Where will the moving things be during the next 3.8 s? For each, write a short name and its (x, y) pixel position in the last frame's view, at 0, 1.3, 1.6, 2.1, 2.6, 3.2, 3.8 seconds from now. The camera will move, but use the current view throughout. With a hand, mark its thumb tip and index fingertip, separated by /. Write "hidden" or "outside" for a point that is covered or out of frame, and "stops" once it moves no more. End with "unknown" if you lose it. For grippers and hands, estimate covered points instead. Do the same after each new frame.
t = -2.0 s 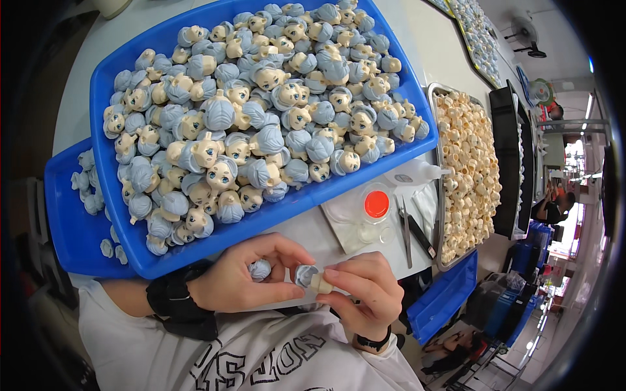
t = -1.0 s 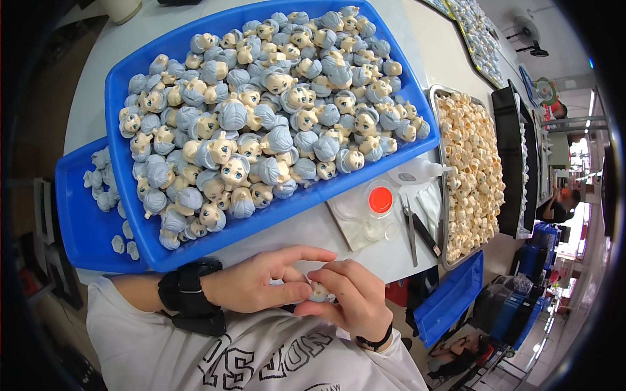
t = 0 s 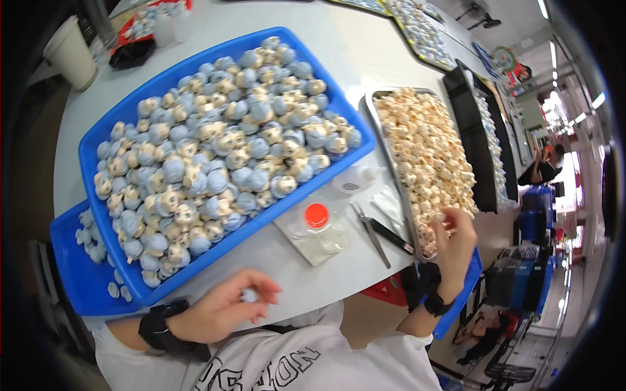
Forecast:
light blue doll hair piece: (248, 295) (276, 295) (276, 306) (283, 313) (280, 305) (277, 291) (275, 297)
cream doll face piece: (440, 218) (373, 252) (357, 244) (354, 244) (356, 245) (315, 294) (283, 300)
left hand: (260, 315)/(275, 289) (269, 302)/(292, 283) (274, 319)/(289, 305) (275, 322)/(296, 305) (271, 317)/(289, 291) (268, 307)/(278, 277) (270, 310)/(278, 284)
right hand: (434, 224)/(444, 214) (369, 261)/(375, 238) (361, 254)/(359, 232) (358, 255)/(360, 236) (357, 255)/(364, 238) (315, 302)/(320, 282) (288, 312)/(284, 288)

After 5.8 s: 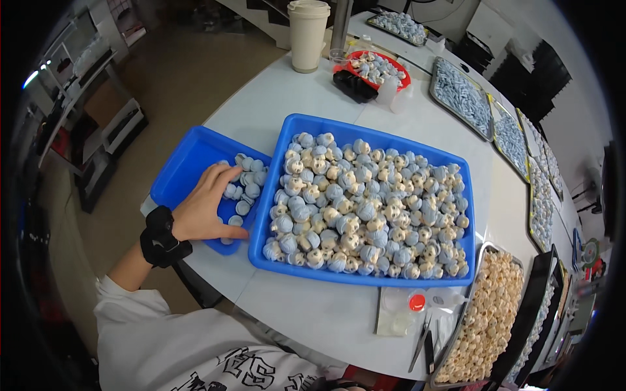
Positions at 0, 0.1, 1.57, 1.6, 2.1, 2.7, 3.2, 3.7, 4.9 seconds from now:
cream doll face piece: hidden hidden hidden hidden (451, 374) (405, 365) (344, 343) (348, 337) (413, 334)
light blue doll hair piece: hidden hidden hidden hidden hidden (315, 334) (342, 331) stops
light blue doll hair piece: hidden hidden hidden hidden hidden (315, 312) (333, 313) stops
left hand: (240, 234)/(239, 170) (241, 232)/(241, 181) (204, 211)/(195, 210) (204, 210)/(195, 210) (193, 200)/(188, 203) (326, 325)/(324, 328) (347, 324)/(345, 330) (344, 330)/(343, 329) (339, 325)/(350, 327)
right hand: outside outside (446, 370)/(459, 366) (438, 371)/(454, 366) (446, 368)/(457, 362) (317, 360)/(318, 349) (331, 348)/(352, 335) (337, 349)/(347, 338) (404, 341)/(418, 333)

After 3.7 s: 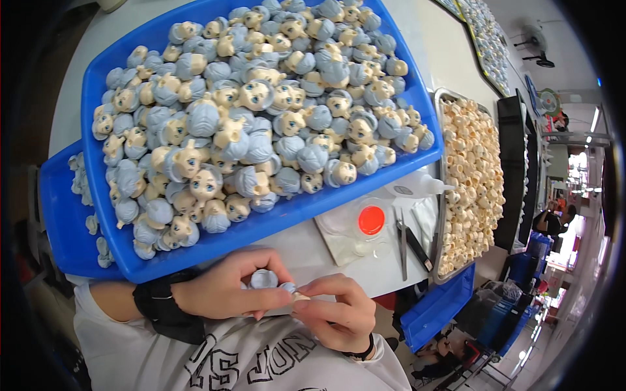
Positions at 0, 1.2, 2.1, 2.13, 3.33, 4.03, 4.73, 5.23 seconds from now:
cream doll face piece: (301, 298) (386, 254) (311, 298) (308, 297) (302, 290) (308, 333) hidden hidden
light blue doll hair piece: (289, 290) (290, 287) (298, 287) (298, 288) (294, 295) (296, 330) hidden hidden
light blue doll hair piece: (263, 281) (268, 276) (267, 272) (267, 272) (264, 278) (250, 320) (228, 287) (250, 295)
left hand: (290, 297)/(291, 289) (282, 288)/(300, 278) (289, 289)/(301, 276) (289, 290)/(301, 276) (290, 282)/(290, 296) (288, 343)/(294, 325) (256, 298)/(257, 276) (257, 302)/(277, 286)
right hand: (299, 313)/(298, 306) (378, 266)/(392, 254) (306, 306)/(318, 296) (306, 304)/(317, 295) (291, 296)/(304, 265) (288, 359)/(324, 314) (459, 248)/(467, 236) (457, 237)/(463, 224)

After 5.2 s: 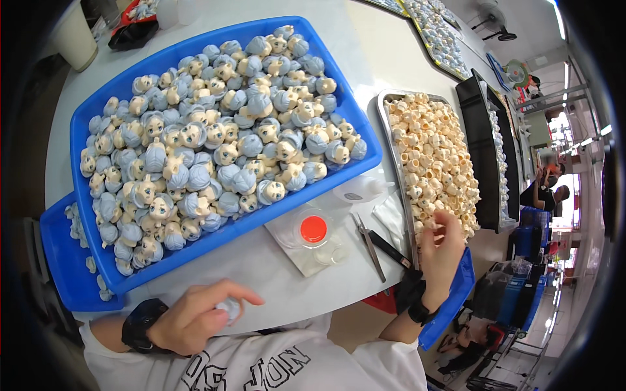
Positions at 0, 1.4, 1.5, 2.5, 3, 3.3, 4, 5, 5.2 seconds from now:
light blue doll hair piece: (227, 310) (250, 303) (248, 303) (256, 303) (263, 298) (263, 297) (264, 299) (260, 327) (257, 325)
cream doll face piece: (433, 227) (362, 268) (352, 261) (351, 260) (357, 262) (302, 309) (271, 302) (270, 330) (268, 327)
light blue doll hair piece: hidden hidden hidden hidden (236, 294) (233, 289) (232, 293) (232, 318) (228, 317)
left hand: (232, 315)/(251, 300) (248, 297)/(270, 306) (244, 295)/(269, 305) (253, 300)/(273, 300) (256, 307)/(273, 286) (256, 312)/(270, 285) (259, 313)/(266, 280) (257, 340)/(269, 319) (253, 335)/(265, 321)
right hand: (433, 231)/(437, 217) (357, 280)/(366, 258) (354, 272)/(358, 249) (345, 271)/(358, 252) (349, 274)/(367, 254) (295, 320)/(307, 297) (267, 317)/(270, 286) (256, 339)/(265, 310) (253, 340)/(259, 304)

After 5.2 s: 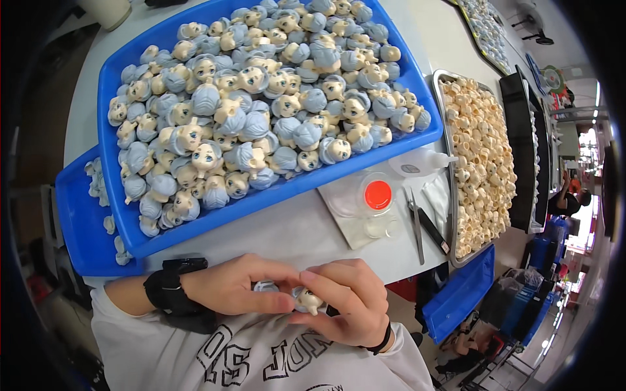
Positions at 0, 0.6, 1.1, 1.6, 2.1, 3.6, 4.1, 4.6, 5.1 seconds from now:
cream doll face piece: (310, 301) (285, 320) hidden hidden hidden hidden hidden hidden hidden
light blue doll hair piece: (265, 288) (257, 296) (241, 272) (292, 272) hidden (302, 280) (303, 283) (308, 275) (301, 273)
cream doll face piece: hidden hidden hidden (498, 234) (294, 298) (400, 234) (401, 235) (328, 293) (308, 281)
light blue doll hair piece: hidden hidden hidden (262, 277) (256, 290) (263, 281) (260, 278) (257, 269) (254, 265)
left hand: (293, 309)/(305, 294) (274, 329)/(286, 308) (217, 262)/(264, 240) (295, 293)/(307, 265) (288, 320)/(298, 296) (298, 298)/(312, 273) (297, 294)/(313, 272) (297, 289)/(310, 260) (296, 287)/(306, 255)
right hand: (289, 315)/(307, 275) (285, 324)/(291, 293) (475, 216)/(484, 200) (479, 220)/(488, 218) (310, 305)/(307, 288) (404, 247)/(409, 225) (402, 247)/(414, 228) (335, 294)/(339, 283) (309, 298)/(315, 268)

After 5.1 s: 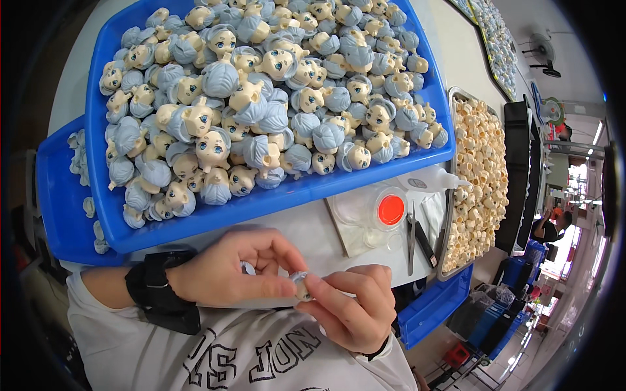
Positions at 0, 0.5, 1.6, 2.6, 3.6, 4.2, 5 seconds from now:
light blue doll hair piece: (247, 268) hidden (265, 299) (293, 280) (298, 283) (307, 281) (301, 301)
cream doll face piece: hidden hidden (463, 258) (412, 262) (399, 249) (321, 295) (310, 295)
left hand: (292, 296)/(303, 261) (292, 278)/(304, 243) (269, 307)/(285, 247) (287, 303)/(314, 277) (288, 292)/(315, 273) (290, 290)/(313, 264) (291, 296)/(314, 252)
right hand: (302, 305)/(314, 279) (278, 297)/(304, 269) (461, 256)/(469, 259) (399, 274)/(423, 253) (391, 259)/(413, 246) (308, 304)/(332, 289) (284, 308)/(307, 279)

